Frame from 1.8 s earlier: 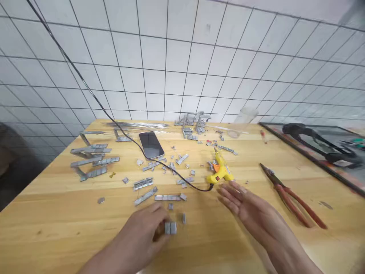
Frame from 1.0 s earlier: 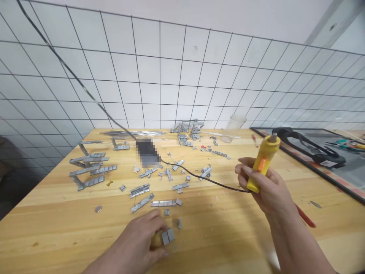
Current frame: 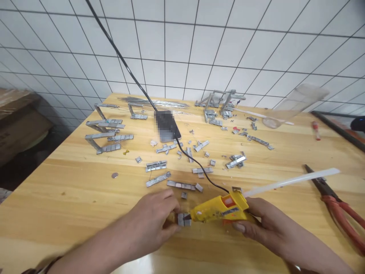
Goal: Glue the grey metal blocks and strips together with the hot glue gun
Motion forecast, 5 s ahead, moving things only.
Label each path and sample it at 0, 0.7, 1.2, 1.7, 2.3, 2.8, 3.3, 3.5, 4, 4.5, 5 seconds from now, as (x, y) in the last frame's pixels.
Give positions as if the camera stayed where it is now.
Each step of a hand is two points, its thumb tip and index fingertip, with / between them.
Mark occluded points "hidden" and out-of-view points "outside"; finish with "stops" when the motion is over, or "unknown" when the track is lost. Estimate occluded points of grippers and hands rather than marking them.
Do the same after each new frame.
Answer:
yellow hot glue gun: (224, 208) (221, 206) (220, 205) (219, 205) (218, 204) (217, 204) (217, 204) (217, 204) (217, 204) (218, 204) (221, 202)
right hand: (232, 223)/(218, 208) (226, 219)/(215, 211) (226, 217)/(216, 211) (225, 216)/(217, 214) (223, 215)/(212, 210) (224, 217)/(212, 210) (223, 217)/(212, 210) (222, 215)/(211, 208) (222, 217)/(211, 209) (223, 218)/(212, 209) (227, 215)/(217, 208)

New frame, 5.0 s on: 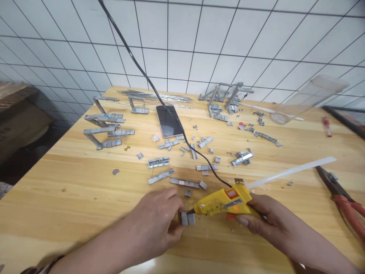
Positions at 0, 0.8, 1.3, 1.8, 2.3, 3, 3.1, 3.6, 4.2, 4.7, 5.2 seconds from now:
right hand: (234, 215)/(223, 206) (234, 215)/(228, 215) (235, 213)/(223, 206) (233, 211)/(222, 207) (232, 213)/(221, 206) (232, 210)/(228, 213) (231, 211)/(224, 210) (232, 213)/(221, 206) (230, 219)/(215, 203) (228, 213)/(212, 200) (229, 215)/(215, 204)

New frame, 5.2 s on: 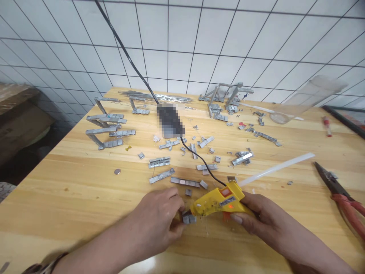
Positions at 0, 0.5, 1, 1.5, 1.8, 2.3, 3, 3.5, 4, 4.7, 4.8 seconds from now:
yellow hot glue gun: (222, 200) (221, 200) (225, 199) (226, 197) (225, 198) (223, 198) (223, 201) (227, 199) (247, 191) (256, 185) (258, 185)
left hand: (176, 220)/(181, 221) (176, 220)/(181, 221) (177, 220)/(181, 220) (177, 219)/(180, 220) (176, 220)/(180, 222) (176, 220)/(181, 220) (177, 219)/(181, 221) (175, 220)/(181, 220) (178, 223)/(185, 214) (182, 220)/(185, 217) (182, 221)/(185, 218)
right hand: (229, 213)/(215, 203) (228, 213)/(216, 206) (233, 210)/(230, 215) (233, 208)/(236, 219) (233, 209)/(233, 217) (230, 209)/(223, 208) (230, 213)/(227, 214) (235, 210)/(238, 221) (258, 206)/(255, 217) (247, 199)/(236, 188) (247, 199)/(237, 188)

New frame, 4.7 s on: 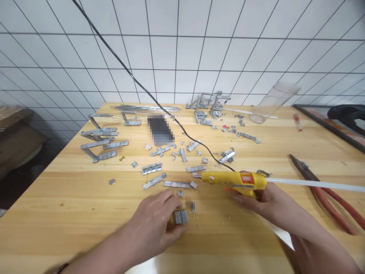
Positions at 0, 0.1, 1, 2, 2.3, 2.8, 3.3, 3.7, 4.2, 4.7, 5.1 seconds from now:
yellow hot glue gun: (238, 180) (239, 180) (235, 187) (234, 187) (227, 185) (219, 187) (216, 188) stops
joined pair of grey metal blocks: (181, 217) (181, 217) (180, 217) (180, 201) (175, 195) (173, 195) (172, 199) (171, 198) stops
left hand: (175, 222)/(178, 218) (176, 222)/(178, 219) (174, 219)/(178, 219) (181, 211)/(179, 198) (176, 206)/(175, 192) (177, 208)/(172, 192) (176, 211)/(172, 198) (176, 210)/(170, 198) (175, 208)/(170, 197) stops
right hand: (230, 194)/(222, 186) (231, 194)/(223, 186) (230, 204)/(227, 201) (230, 203)/(227, 202) (223, 203)/(219, 208) (216, 205)/(213, 211) (215, 207)/(212, 211) (215, 209)/(213, 215) (214, 210)/(212, 212) (214, 211)/(212, 215) (215, 210)/(213, 215)

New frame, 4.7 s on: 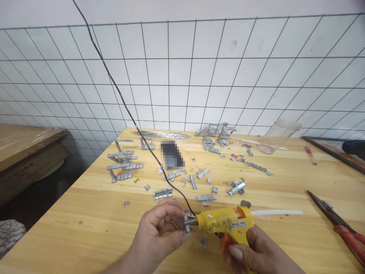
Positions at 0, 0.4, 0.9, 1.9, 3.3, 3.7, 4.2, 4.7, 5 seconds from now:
right hand: (228, 245)/(226, 253) (229, 245)/(227, 252) (229, 246)/(228, 253) (232, 244)/(227, 250) (231, 243)/(229, 254) (228, 242)/(228, 255) (231, 243)/(230, 260) stops

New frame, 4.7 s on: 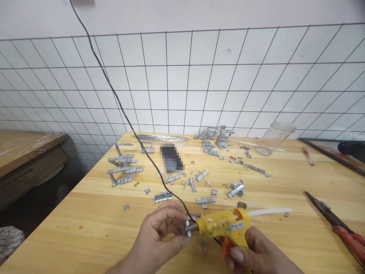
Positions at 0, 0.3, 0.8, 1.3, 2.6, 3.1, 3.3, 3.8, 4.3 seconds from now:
joined pair of grey metal blocks: (188, 228) (188, 229) (185, 223) (184, 222) (183, 223) (187, 225) (187, 226) (186, 220) (189, 227)
left hand: (189, 239)/(188, 228) (190, 240)/(188, 227) (188, 235)/(184, 220) (187, 233)/(184, 219) (181, 231)/(185, 220) (190, 237)/(185, 219) (190, 238)/(186, 220) (189, 233)/(184, 216) (191, 242)/(187, 223)

